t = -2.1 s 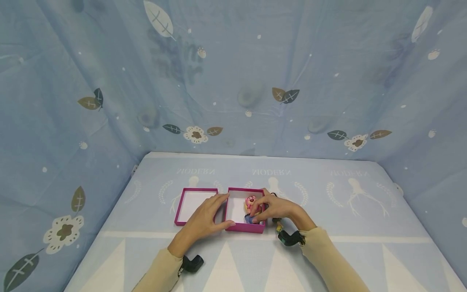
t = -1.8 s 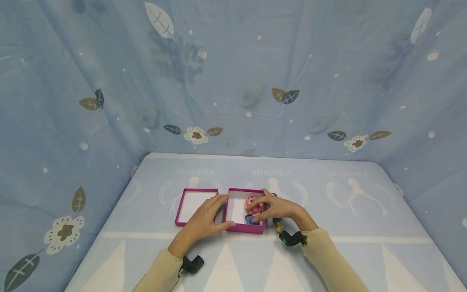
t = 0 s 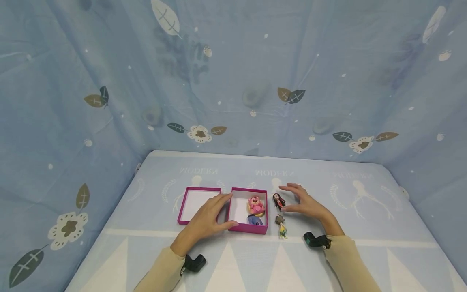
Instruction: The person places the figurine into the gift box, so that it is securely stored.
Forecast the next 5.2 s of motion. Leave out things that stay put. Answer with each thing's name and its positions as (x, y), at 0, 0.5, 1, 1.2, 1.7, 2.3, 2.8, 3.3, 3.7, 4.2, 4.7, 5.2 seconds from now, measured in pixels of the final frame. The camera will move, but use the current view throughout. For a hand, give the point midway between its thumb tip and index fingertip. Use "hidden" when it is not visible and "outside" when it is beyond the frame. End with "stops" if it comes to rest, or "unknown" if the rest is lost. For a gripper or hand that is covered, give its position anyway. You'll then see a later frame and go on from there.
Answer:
black-haired figurine in red and black: (279, 201) (279, 201) (279, 201) (279, 201) (280, 201) (280, 197) (279, 197) (273, 197) (269, 196) (263, 197) (252, 201) (249, 205)

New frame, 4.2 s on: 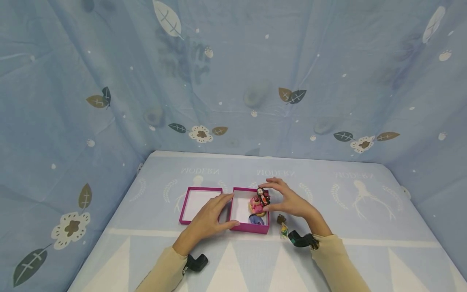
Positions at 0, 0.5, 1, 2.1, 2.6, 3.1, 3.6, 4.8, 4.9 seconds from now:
black-haired figurine in red and black: (264, 196) (253, 200) (250, 204) (245, 203) (245, 206) (245, 207) (244, 207) stops
right hand: (260, 198) (249, 202) (246, 206) (241, 205) (239, 207) stops

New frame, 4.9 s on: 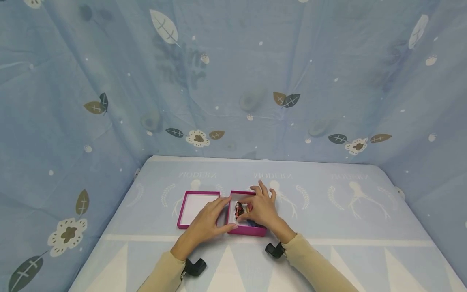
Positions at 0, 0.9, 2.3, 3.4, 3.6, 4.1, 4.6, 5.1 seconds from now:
right hand: (236, 211) (237, 211) (252, 208) (285, 222) (285, 223) (280, 226) (276, 231) (277, 230)

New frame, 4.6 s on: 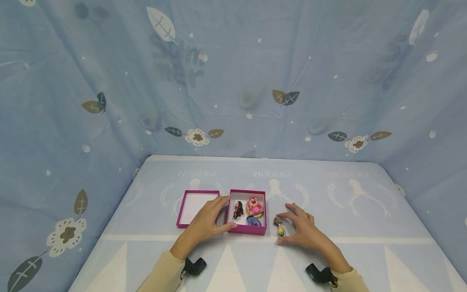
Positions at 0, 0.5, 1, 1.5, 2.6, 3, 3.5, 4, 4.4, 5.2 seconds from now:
grey-haired figurine in yellow: (279, 226) (281, 226) (280, 220) (278, 212) (248, 210) (245, 213) (244, 216) stops
right hand: (275, 229) (276, 229) (276, 224) (273, 216) (243, 211) (242, 214) stops

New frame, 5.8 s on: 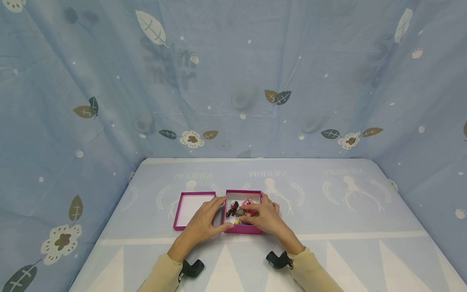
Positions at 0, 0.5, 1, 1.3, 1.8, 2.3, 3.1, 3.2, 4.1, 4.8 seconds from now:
left hand: (227, 211) (228, 211) (228, 212) (228, 211) (228, 211) (228, 211) (227, 211) (227, 211) (188, 200) (182, 208)
right hand: (238, 214) (238, 214) (238, 215) (239, 214) (239, 213) (240, 211) (240, 210) (240, 209) (225, 213) (186, 220)

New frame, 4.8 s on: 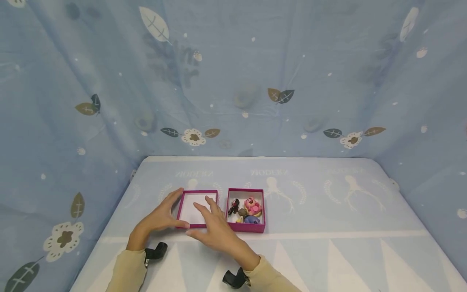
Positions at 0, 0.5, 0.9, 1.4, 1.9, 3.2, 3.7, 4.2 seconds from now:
magenta gift box lid: (198, 208) (198, 208) (198, 208) (197, 209) (195, 206) (199, 187) (209, 186) (233, 184)
right hand: (189, 218) (188, 220) (193, 217) (198, 215) (199, 211) (210, 191) (222, 189) (245, 188)

